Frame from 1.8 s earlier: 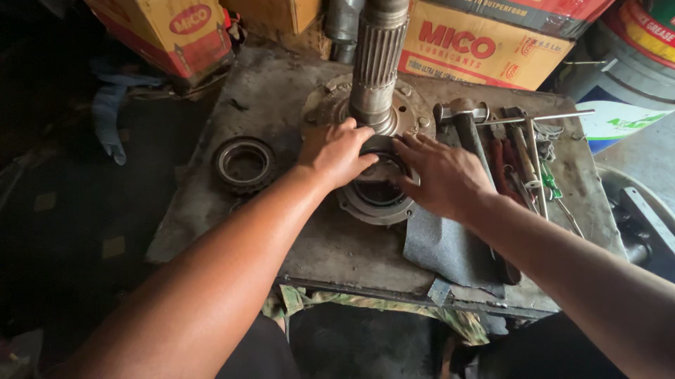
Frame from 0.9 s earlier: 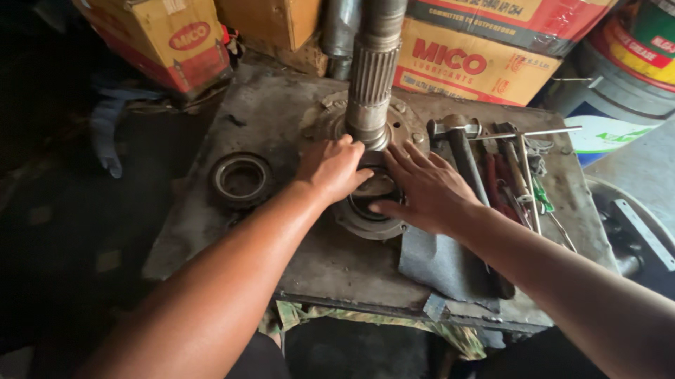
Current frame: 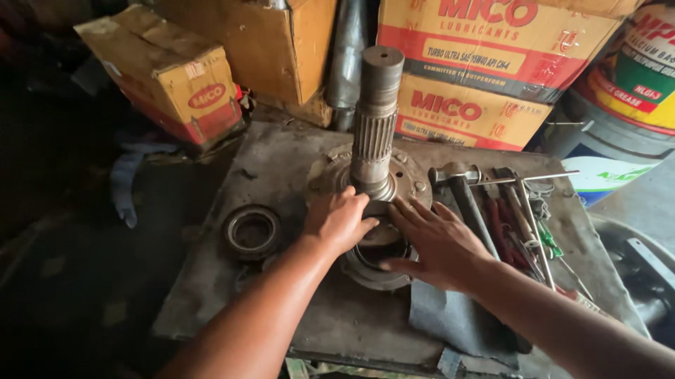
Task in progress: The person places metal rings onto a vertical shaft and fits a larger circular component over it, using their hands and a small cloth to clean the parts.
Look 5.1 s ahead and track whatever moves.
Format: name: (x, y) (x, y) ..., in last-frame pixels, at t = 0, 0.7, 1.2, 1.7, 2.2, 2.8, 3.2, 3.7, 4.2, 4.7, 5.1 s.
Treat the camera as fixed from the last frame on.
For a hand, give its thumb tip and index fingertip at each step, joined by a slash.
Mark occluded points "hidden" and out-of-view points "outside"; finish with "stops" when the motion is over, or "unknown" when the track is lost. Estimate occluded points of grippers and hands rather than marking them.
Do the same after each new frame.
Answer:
dirty wad of cotton rag: hidden hidden hidden hidden hidden hidden hidden hidden (456, 272) (439, 269) (447, 322)
small worn sandpaper scrap: hidden hidden hidden hidden hidden (441, 197) (428, 251) (383, 200) hidden hidden hidden
left hand: (374, 225)/(360, 209) (375, 222)/(361, 207) (376, 219)/(365, 202) (375, 220)/(370, 199) (377, 222)/(370, 201) (378, 222)/(373, 198) (377, 227)/(372, 203) (374, 225)/(366, 205) (375, 223)/(373, 203) (374, 226)/(372, 209) (375, 224)/(375, 201)
right hand: (384, 267)/(395, 201) (378, 267)/(393, 202) (384, 277)/(391, 204) (394, 280)/(397, 210) (397, 274)/(397, 206) (441, 204)/(441, 196) (416, 270)/(421, 238) (390, 211)/(389, 196) (427, 253)/(425, 239) (417, 247)/(416, 231) (421, 298)/(412, 289)

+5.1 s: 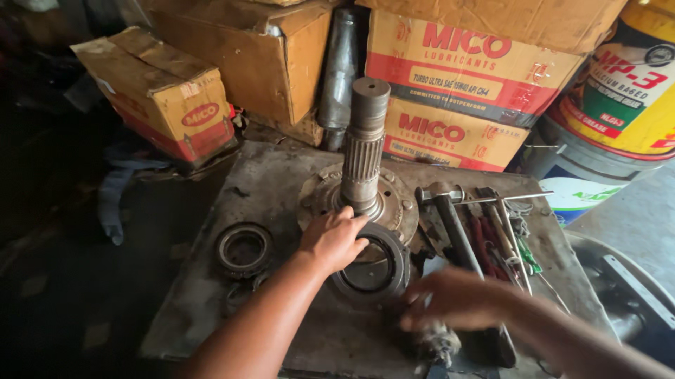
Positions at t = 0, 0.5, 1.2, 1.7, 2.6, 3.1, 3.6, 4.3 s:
dark grey sandpaper sheet: (460, 337) (460, 337) (460, 337) (460, 337) (466, 355) (476, 266) (458, 229) (449, 207)
dirty wad of cotton rag: (437, 339) (448, 313) (439, 323) (439, 323) (455, 356) (466, 223) (476, 202) (476, 202)
right hand: (411, 315)/(402, 307) (418, 290)/(417, 288) (443, 269)/(447, 263) (441, 323)/(433, 301) (459, 339)/(440, 314) (508, 235)/(494, 226) (440, 318)/(436, 299) (440, 237)/(440, 226)

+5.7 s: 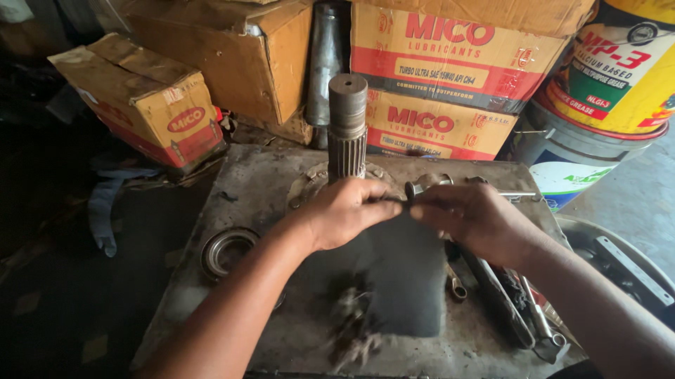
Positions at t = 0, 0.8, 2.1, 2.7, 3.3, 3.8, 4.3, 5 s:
dark grey sandpaper sheet: (385, 272) (396, 290) (444, 210) stops
dirty wad of cotton rag: (351, 321) (356, 353) (484, 221) stops
small fresh sandpaper strip: hidden hidden (396, 209) (368, 234) (371, 234) (362, 236) (388, 237) (378, 232)
left hand: (402, 210)/(400, 205) (385, 193)/(395, 202) (393, 208)/(379, 207) (365, 249)/(355, 221) (362, 251)/(350, 227) stops
right hand: (420, 217)/(416, 211) (403, 215)/(403, 205) (403, 217)/(398, 205) (376, 238)/(374, 229) (377, 237)/(390, 223) (374, 240)/(386, 230) (384, 246)/(400, 241) (384, 242)/(389, 234)

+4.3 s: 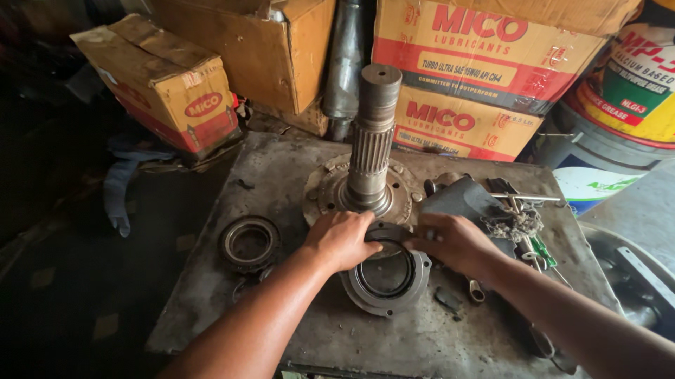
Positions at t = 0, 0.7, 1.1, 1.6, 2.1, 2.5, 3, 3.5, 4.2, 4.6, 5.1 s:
large round metal seal housing: (385, 270) (384, 268) (382, 268) (385, 268) (380, 263) (378, 268) (380, 265) (383, 268) (377, 244) (388, 245) (381, 101)
left hand: (378, 246)/(367, 226) (379, 244)/(369, 223) (381, 247)/(374, 227) (385, 244)/(377, 222) (380, 239)/(374, 215) (379, 244)/(373, 221) (380, 243)/(374, 220) (379, 244)/(367, 220) (365, 223)/(342, 205) (377, 221)/(355, 210) (350, 70)/(339, 57)
right hand: (405, 245)/(421, 240) (405, 241)/(411, 233) (413, 242)/(415, 234) (409, 247)/(413, 237) (406, 236)/(409, 228) (410, 249)/(416, 240) (410, 247)/(418, 243) (408, 245)/(414, 234) (403, 228)/(411, 220) (421, 223)/(425, 213) (412, 58)/(414, 64)

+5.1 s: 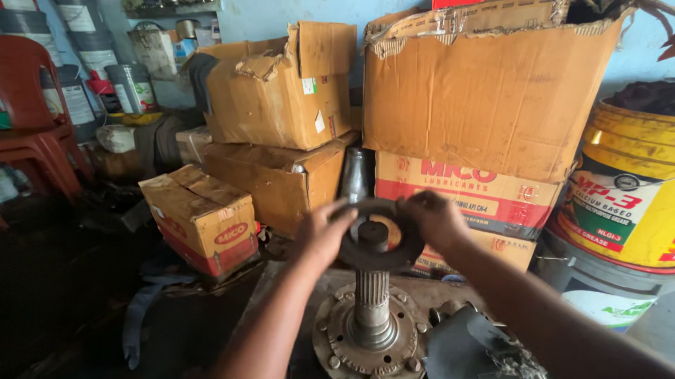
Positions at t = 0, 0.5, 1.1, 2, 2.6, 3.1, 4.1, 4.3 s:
large round metal seal housing: (379, 235) (375, 317) stops
left hand: (355, 212)/(347, 202) (341, 289)/(335, 283) (364, 322)/(348, 292) (341, 314)/(337, 308) (353, 311)/(342, 311) (347, 309)/(343, 303) (386, 341)/(349, 285) (390, 344)/(349, 286)
right hand: (400, 204)/(403, 206) (397, 269)/(402, 270) (409, 316)/(413, 312) (407, 319)/(404, 328) (411, 311)/(407, 316) (409, 325)/(407, 335) (398, 349)/(401, 302) (395, 358)/(397, 306)

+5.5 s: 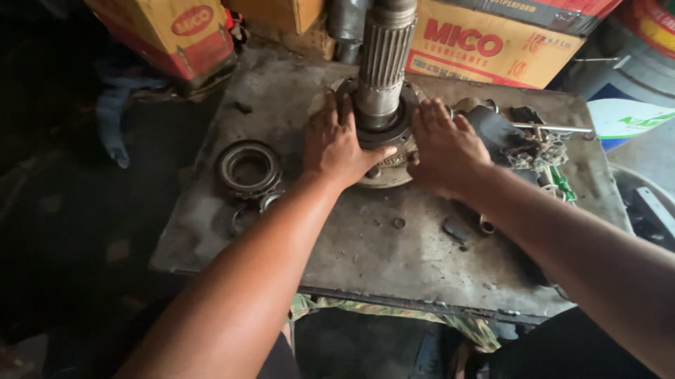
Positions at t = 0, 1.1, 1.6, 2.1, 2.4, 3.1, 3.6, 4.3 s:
right hand: (409, 169)/(417, 108) (377, 179)/(408, 106) (375, 199)/(402, 126) (373, 190)/(401, 118) (374, 186)/(405, 114) (374, 193)/(402, 123) (378, 197)/(401, 125) (380, 188)/(411, 115)

